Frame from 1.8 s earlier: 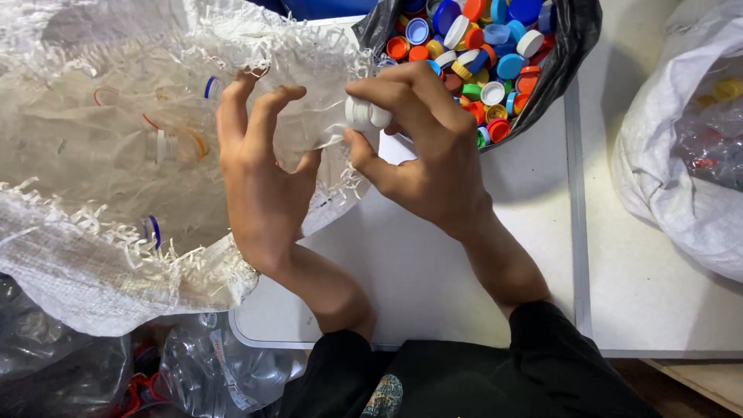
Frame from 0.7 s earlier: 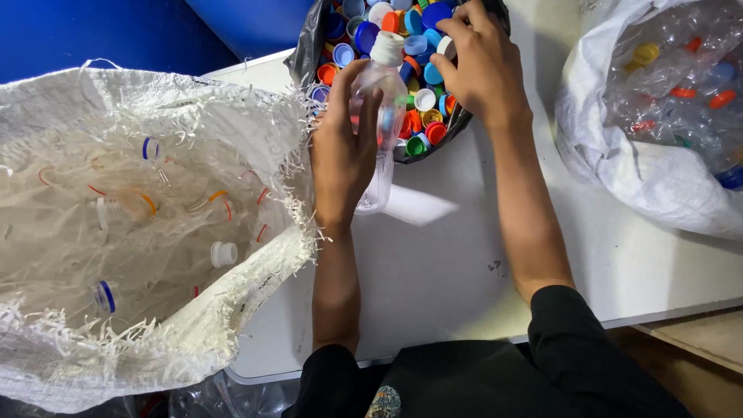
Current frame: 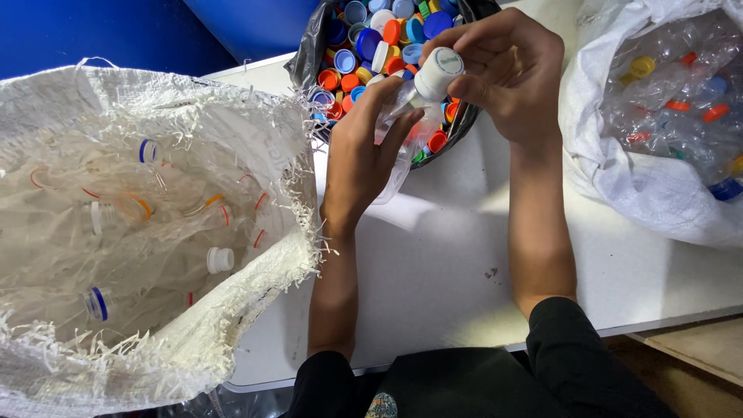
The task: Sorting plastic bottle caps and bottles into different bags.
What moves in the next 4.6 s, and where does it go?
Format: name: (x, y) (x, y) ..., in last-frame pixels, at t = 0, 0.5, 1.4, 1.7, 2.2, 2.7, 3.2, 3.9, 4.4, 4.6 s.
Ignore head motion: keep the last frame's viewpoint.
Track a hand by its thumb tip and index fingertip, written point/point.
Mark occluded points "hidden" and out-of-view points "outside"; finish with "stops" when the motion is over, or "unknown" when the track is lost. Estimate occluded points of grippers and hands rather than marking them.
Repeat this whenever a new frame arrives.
clear angular plastic bottle with white neck: (404, 134) (409, 148) (418, 152) (429, 150) (412, 167) (396, 166) (391, 150) (417, 218) (414, 186) (416, 180)
white bottle cap with green print: (443, 66) (449, 73) (460, 87) (475, 101) (449, 176) (440, 176) (425, 166) (458, 188) (451, 182) (455, 182)
left hand: (421, 115)/(401, 80) (429, 127)/(411, 90) (435, 135)/(427, 101) (441, 143)/(433, 103) (422, 176)/(424, 132) (422, 166)/(408, 124) (415, 144)/(388, 110) (423, 209)/(431, 163) (420, 195)/(420, 160) (418, 176)/(422, 139)
right hand: (454, 88)/(463, 39) (462, 98)/(451, 52) (480, 106)/(472, 17) (428, 154)/(455, 57) (462, 219)/(400, 141) (431, 218)/(409, 150) (394, 194)/(399, 136) (414, 242)/(388, 199) (399, 198)/(408, 202) (398, 184)/(405, 195)

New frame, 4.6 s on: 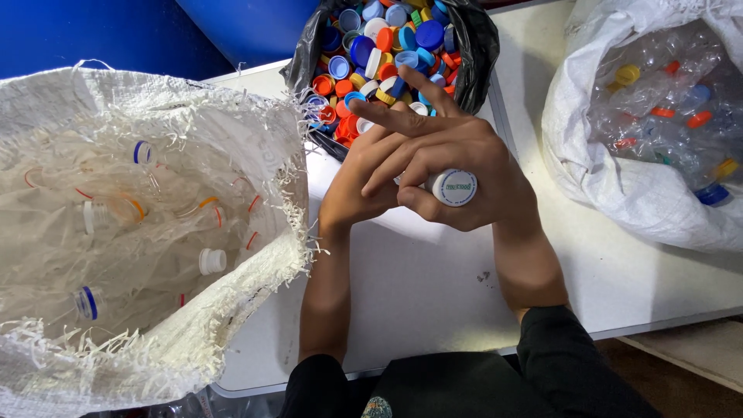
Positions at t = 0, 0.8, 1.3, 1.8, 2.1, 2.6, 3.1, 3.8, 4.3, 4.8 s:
clear angular plastic bottle with white neck: (418, 186) (414, 121) (511, 90) (454, 86) (432, 114) (424, 119) (522, 117) outside outside outside
white bottle cap with green print: (457, 187) (487, 106) hidden hidden hidden hidden hidden hidden hidden hidden
left hand: (421, 181)/(425, 145) (426, 138)/(390, 97) (439, 168)/(421, 94) (418, 142)/(359, 87) (430, 156)/(359, 90) (424, 155)/(370, 82) (428, 129)/(404, 89) (712, 72)/outside (711, 74)/outside (681, 127)/outside
right hand: (400, 189)/(408, 200) (418, 141)/(430, 94) (670, 0)/outside (549, 23)/(554, 21) (437, 152)/(438, 66) (420, 154)/(428, 83) (556, 144)/(567, 93) outside outside outside

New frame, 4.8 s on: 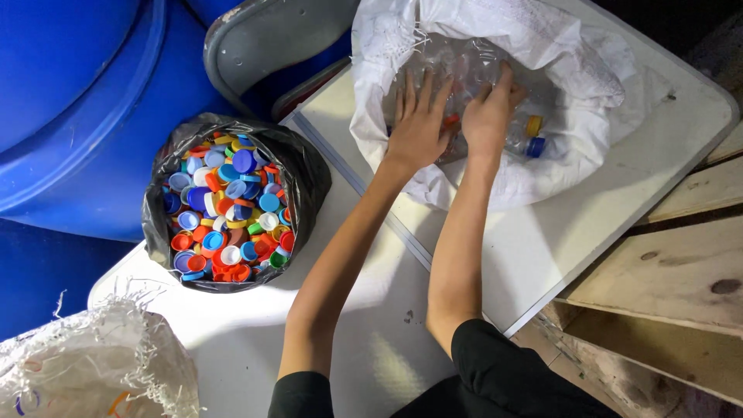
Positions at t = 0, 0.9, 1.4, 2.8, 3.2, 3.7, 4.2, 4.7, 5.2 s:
clear angular plastic bottle with white neck: (464, 75) (310, 222) stops
small clear plastic bottle: hidden hidden hidden hidden hidden hidden outside outside (139, 366)
left hand: (452, 127)/(443, 70) outside outside outside outside outside outside outside (112, 396)/(43, 397)
right hand: (486, 89)/(504, 62) (142, 362)/(117, 341) outside outside outside outside outside outside (162, 344)/(157, 318)

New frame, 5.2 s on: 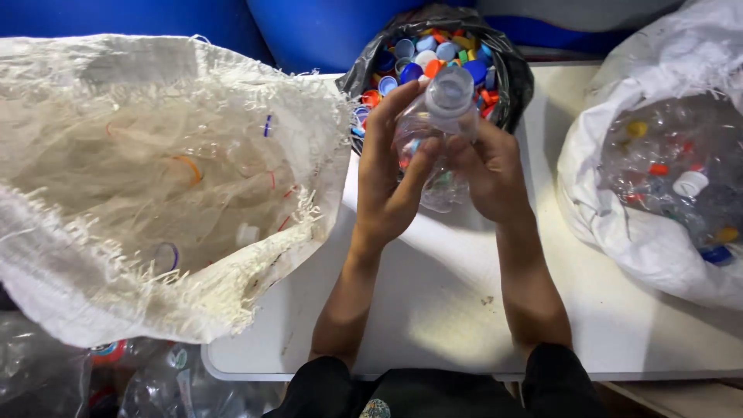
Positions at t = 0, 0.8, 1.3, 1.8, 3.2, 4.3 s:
small clear plastic bottle: (439, 139) (423, 128) (436, 135) (437, 160) (461, 190) (464, 208)
white bottle cap with blue top: (455, 136) (455, 136) (477, 129) (477, 139) (508, 189) (521, 197)
left hand: (432, 140)/(405, 93) (445, 139)/(424, 92) (445, 135)/(435, 105) (446, 147)/(447, 131) (461, 176)/(477, 163) (454, 197)/(486, 214)
right hand: (459, 139)/(443, 118) (477, 151)/(461, 125) (473, 140)/(475, 111) (483, 146)/(484, 124) (563, 163)/(522, 103) (482, 246)/(489, 115)

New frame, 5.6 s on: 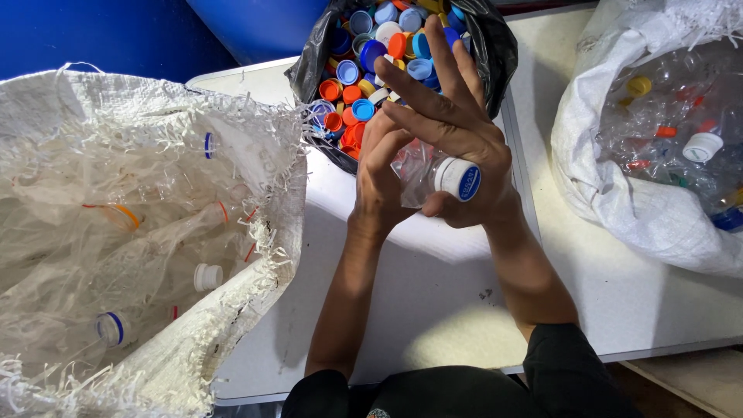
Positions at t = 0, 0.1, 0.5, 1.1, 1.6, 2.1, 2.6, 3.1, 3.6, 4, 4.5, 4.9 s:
small clear plastic bottle: (416, 172) (421, 168) (421, 207) (430, 183) (418, 195) (424, 149) (402, 175) (418, 153) (414, 161) (406, 161) (398, 163) (403, 158)
white bottle cap with blue top: (463, 181) (466, 178) (476, 195) (477, 178) (474, 173) (463, 162) (454, 153) (465, 117) (461, 129) (455, 137) (444, 146) (451, 146)
left hand: (456, 171)/(402, 131) (456, 171)/(405, 127) (439, 245)/(450, 202) (455, 201)/(448, 144) (430, 237)/(448, 145) (450, 189)/(424, 115) (432, 209)/(424, 137) (439, 172)/(411, 112) (436, 182)/(408, 121) (428, 184)/(401, 121) (420, 182)/(404, 132) (418, 182)/(401, 130)
right hand: (427, 214)/(387, 110) (424, 204)/(386, 104) (421, 230)/(386, 188) (421, 172)/(401, 147) (441, 190)/(444, 147) (442, 107)/(477, 134) (415, 171)/(468, 141) (442, 102)/(474, 133) (435, 122)/(474, 137) (423, 140)/(477, 146) (407, 148)/(445, 141) (419, 153)/(449, 144)

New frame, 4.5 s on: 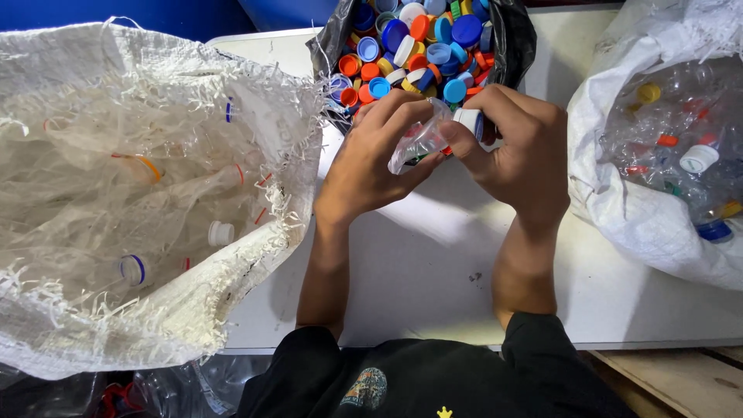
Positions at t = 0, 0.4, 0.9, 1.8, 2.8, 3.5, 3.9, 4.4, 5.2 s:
small clear plastic bottle: (423, 137) (428, 132) (424, 135) (500, 140) (732, 184) (705, 198) (681, 178) (706, 188) hidden
white bottle cap with blue top: (471, 124) (479, 125) (483, 125) (558, 142) hidden hidden hidden hidden hidden
left hand: (442, 159)/(434, 106) (439, 159)/(431, 103) (448, 162)/(421, 87) (510, 166)/(512, 107) (691, 190)/outside (635, 168)/(665, 131) (655, 197)/(694, 168) (650, 217)/(706, 168) (160, 295)/(84, 297)
right hand: (436, 121)/(471, 120) (447, 128)/(476, 123) (445, 128)/(482, 123) (511, 149)/(542, 99) (724, 179)/(734, 178) (678, 217)/(703, 176) (667, 198)/(672, 155) (695, 208)/(714, 165) (232, 248)/(192, 217)

